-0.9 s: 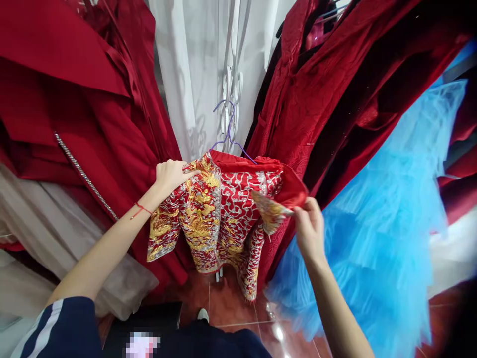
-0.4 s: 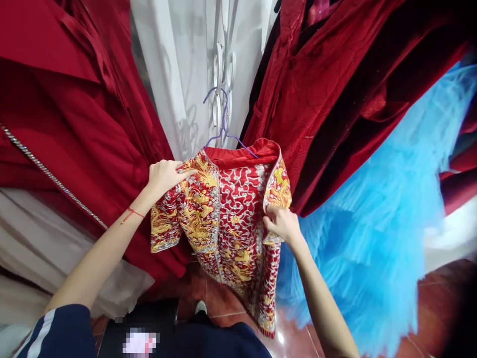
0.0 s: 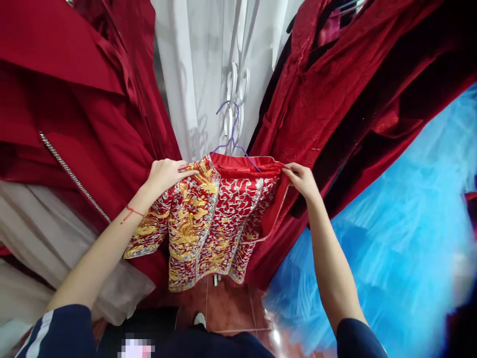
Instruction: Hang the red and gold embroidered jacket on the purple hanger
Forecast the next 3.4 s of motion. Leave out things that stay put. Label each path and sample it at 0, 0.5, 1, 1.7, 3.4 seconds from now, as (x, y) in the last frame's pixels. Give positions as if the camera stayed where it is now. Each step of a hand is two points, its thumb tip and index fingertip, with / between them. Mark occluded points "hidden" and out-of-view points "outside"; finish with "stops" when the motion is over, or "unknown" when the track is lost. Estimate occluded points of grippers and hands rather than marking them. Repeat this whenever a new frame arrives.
red and gold embroidered jacket: (216, 217) (222, 207) (222, 209) (220, 204) (224, 197)
left hand: (198, 169)/(183, 172) (201, 162)/(189, 169) (197, 171)/(189, 169) (195, 171)/(182, 182) (215, 256)/(211, 254)
right hand: (281, 163)/(280, 167) (247, 200)/(242, 196) (253, 208)/(263, 203) (223, 217)/(223, 222) (225, 246)/(224, 249)

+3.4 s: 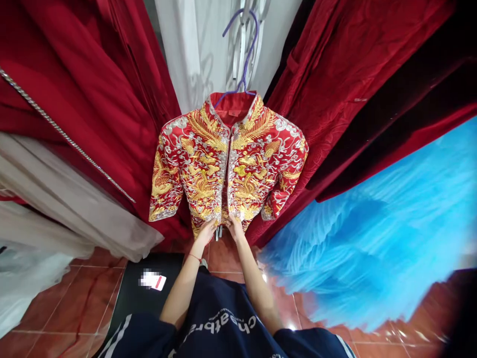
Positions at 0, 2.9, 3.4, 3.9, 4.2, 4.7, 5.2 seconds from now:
red and gold embroidered jacket: (229, 164) (228, 168) (229, 172) (228, 171) (228, 175) (225, 173) (227, 167)
right hand: (228, 211)/(226, 213) (226, 230)/(226, 235) (230, 235)/(231, 240) (231, 228)/(234, 236) (233, 191)/(232, 196) (244, 139)/(244, 145) (286, 143)/(296, 134)

